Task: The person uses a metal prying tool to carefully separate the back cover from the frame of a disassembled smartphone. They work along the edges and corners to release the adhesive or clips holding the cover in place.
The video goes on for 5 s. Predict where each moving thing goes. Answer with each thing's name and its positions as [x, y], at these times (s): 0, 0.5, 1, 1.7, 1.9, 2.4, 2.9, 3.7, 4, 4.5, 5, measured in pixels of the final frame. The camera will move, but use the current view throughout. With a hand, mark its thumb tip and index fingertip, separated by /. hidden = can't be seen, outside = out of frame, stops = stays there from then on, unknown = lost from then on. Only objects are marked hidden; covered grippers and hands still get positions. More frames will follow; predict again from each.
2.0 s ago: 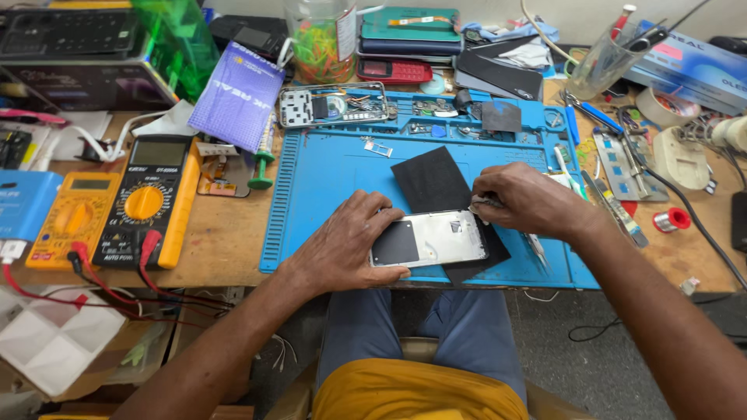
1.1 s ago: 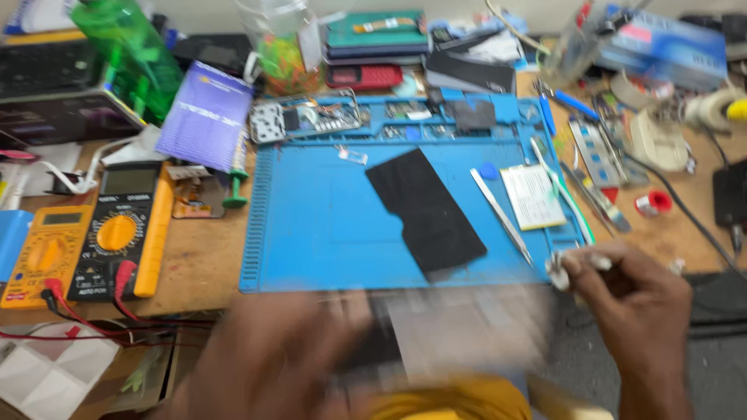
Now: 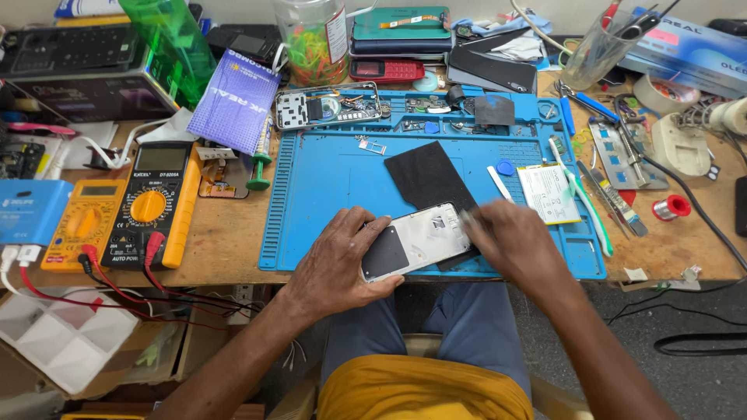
crumpled cleaning wad: [466, 220] [475, 239] [475, 242] [467, 226] [468, 224] [463, 214] [504, 202] [456, 215] [495, 240] [478, 156] [478, 156]
long metal tweezers: [502, 188] [502, 188] [502, 188] [502, 188] [502, 188] [502, 188] [502, 188] [502, 188] [502, 188] [528, 174] [583, 194]
left hand: [396, 281]/[385, 217] [397, 283]/[386, 219] [395, 284]/[386, 221] [395, 283]/[385, 217] [396, 285]/[388, 220] [398, 282]/[388, 216] [396, 284]/[388, 219] [397, 284]/[387, 219] [397, 282]/[388, 217] [398, 282]/[390, 218] [426, 286]/[421, 213]
right hand: [467, 226]/[474, 222] [475, 239]/[485, 234] [473, 234]/[479, 232] [472, 227]/[475, 222] [468, 221]/[472, 214] [466, 208]/[471, 210] [511, 206]/[506, 198] [458, 212]/[462, 209] [504, 241]/[505, 234] [519, 237]/[519, 212] [567, 254]/[584, 230]

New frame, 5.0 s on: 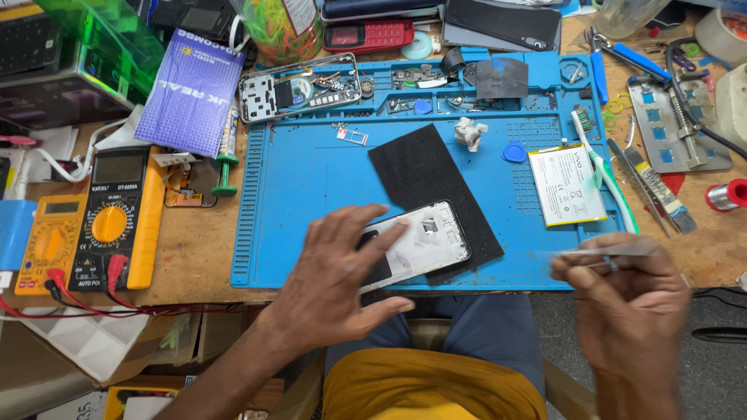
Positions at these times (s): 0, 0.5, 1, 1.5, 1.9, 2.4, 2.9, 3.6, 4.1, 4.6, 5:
smartphone panel with silver and black back: [406, 247] [396, 246] [393, 249] [394, 247] [393, 248] [394, 254] [394, 254] [384, 233] [382, 231] [383, 234] [384, 248]
long metal tweezers: [589, 254] [546, 303] [527, 319] [518, 324] [512, 332] [512, 346] [517, 343] [521, 307] [513, 297] [515, 298] [534, 332]
left hand: [408, 308]/[399, 222] [425, 282]/[441, 234] [428, 284]/[438, 241] [427, 281]/[436, 241] [426, 283]/[436, 243] [424, 284]/[438, 244] [424, 286]/[440, 241] [399, 271]/[431, 239] [401, 272]/[430, 238] [400, 273]/[431, 241] [392, 288]/[434, 252]
right hand: [583, 270]/[608, 240] [514, 279]/[524, 258] [496, 283]/[502, 267] [490, 284]/[497, 266] [484, 277]/[493, 261] [481, 269]/[487, 254] [486, 269]/[494, 255] [497, 265]/[499, 244] [495, 260]/[494, 248] [493, 261]/[492, 247] [507, 276]/[504, 261]

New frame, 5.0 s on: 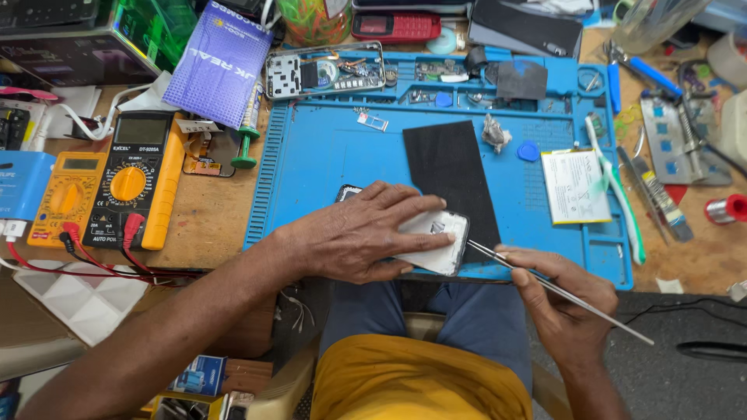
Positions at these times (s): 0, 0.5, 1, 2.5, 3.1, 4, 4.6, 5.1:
long metal tweezers: [559, 292] [531, 318] [528, 321] [522, 321] [523, 315] [605, 316] [649, 364] [535, 310]
left hand: [408, 268]/[451, 236] [401, 274]/[447, 257] [400, 275]/[446, 258] [400, 274]/[448, 257] [399, 274]/[449, 255] [418, 261]/[447, 222] [432, 298]/[423, 289] [427, 262]/[441, 214]
right hand: [520, 264]/[518, 251] [492, 292]/[492, 287] [489, 298]/[490, 295] [487, 301]/[488, 295] [490, 292]/[489, 284] [560, 282]/[563, 264] [567, 316]/[559, 296] [500, 275]/[500, 254]

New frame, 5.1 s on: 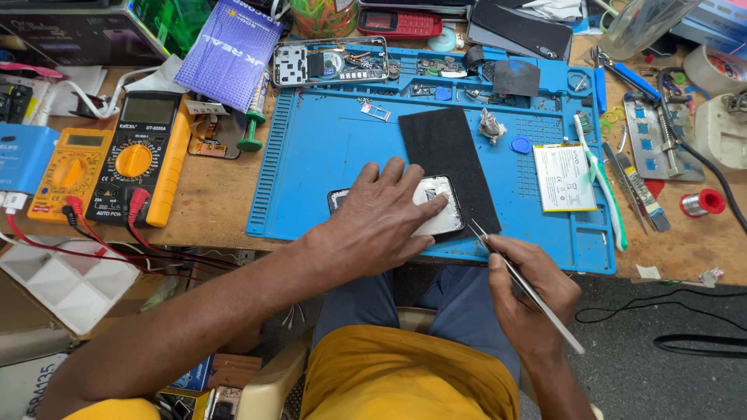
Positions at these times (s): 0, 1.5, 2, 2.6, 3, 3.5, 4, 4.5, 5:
long metal tweezers: [526, 287] [512, 279] [516, 245] [516, 244] [514, 241] [502, 238] [497, 227] [500, 224] [506, 225]
right hand: [494, 255]/[495, 236] [477, 237]/[477, 220] [479, 223]/[480, 206] [482, 214]/[481, 201] [479, 214]/[478, 202] [471, 216]/[473, 202] [464, 211]/[468, 197] [469, 209]/[472, 196] [476, 207]/[474, 193]

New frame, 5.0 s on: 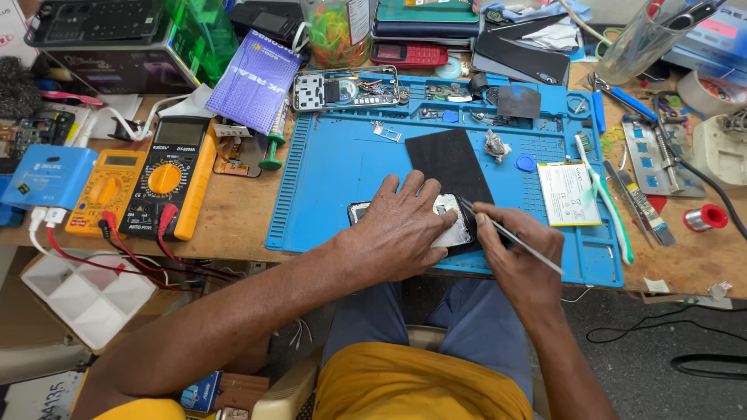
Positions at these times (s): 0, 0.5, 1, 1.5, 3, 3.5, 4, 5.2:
smartphone panel with silver and black back: [411, 225] [409, 220] [409, 217] [409, 219] [394, 245] [401, 228] [401, 230] [395, 231]
crumpled cleaning wad: [496, 146] [496, 146] [496, 146] [496, 146] [496, 146] [453, 223] [430, 137] [441, 217]
long metal tweezers: [511, 237] [520, 242] [519, 252] [513, 258] [485, 184] stops
left hand: [439, 254]/[443, 218] [437, 252]/[446, 216] [436, 249]/[443, 212] [437, 250]/[444, 213] [422, 275]/[421, 221] [429, 258]/[423, 210] [428, 259]/[422, 216] [424, 258]/[414, 221]
right hand: [483, 220]/[481, 207] [491, 230]/[489, 218] [490, 233]/[489, 220] [486, 241]/[487, 225] [511, 211]/[535, 209] [482, 227]/[482, 217] [452, 144]/[459, 144] [456, 217]/[464, 213]

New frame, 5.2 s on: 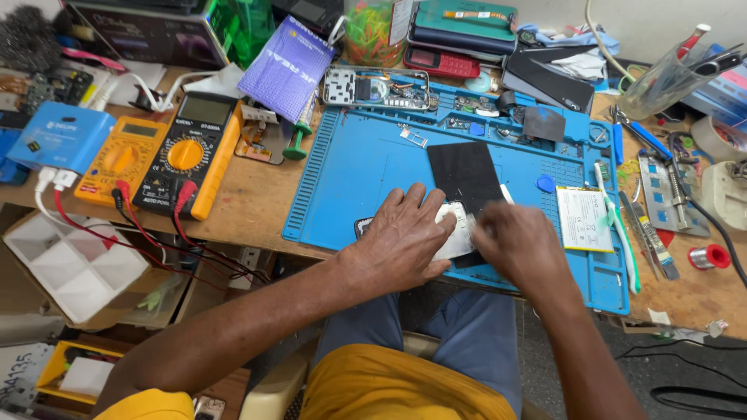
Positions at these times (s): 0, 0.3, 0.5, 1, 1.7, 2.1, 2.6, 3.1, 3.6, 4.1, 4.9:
smartphone panel with silver and black back: [416, 236] [417, 237] [418, 238] [419, 238] [431, 245] [462, 259] stops
crumpled cleaning wad: [473, 228] [477, 233] [462, 208] [488, 199] [512, 171] stops
long metal tweezers: [507, 195] [507, 195] [507, 195] [507, 195] [590, 274] [562, 263] [536, 276] [523, 297] [525, 301] [553, 236] [533, 216]
left hand: [442, 266]/[436, 228] [444, 266]/[438, 226] [443, 269]/[439, 229] [442, 269]/[446, 224] [416, 289]/[420, 224] [447, 305]/[449, 242] stops
right hand: [475, 229]/[482, 225] [473, 230]/[483, 228] [467, 212]/[474, 208] [492, 190]/[490, 182] [577, 244]/[576, 230] [524, 251]/[539, 238] [500, 249]/[507, 236] [485, 256]/[490, 241] [489, 255]/[495, 242] [501, 231]/[505, 214] [496, 220]/[500, 207]

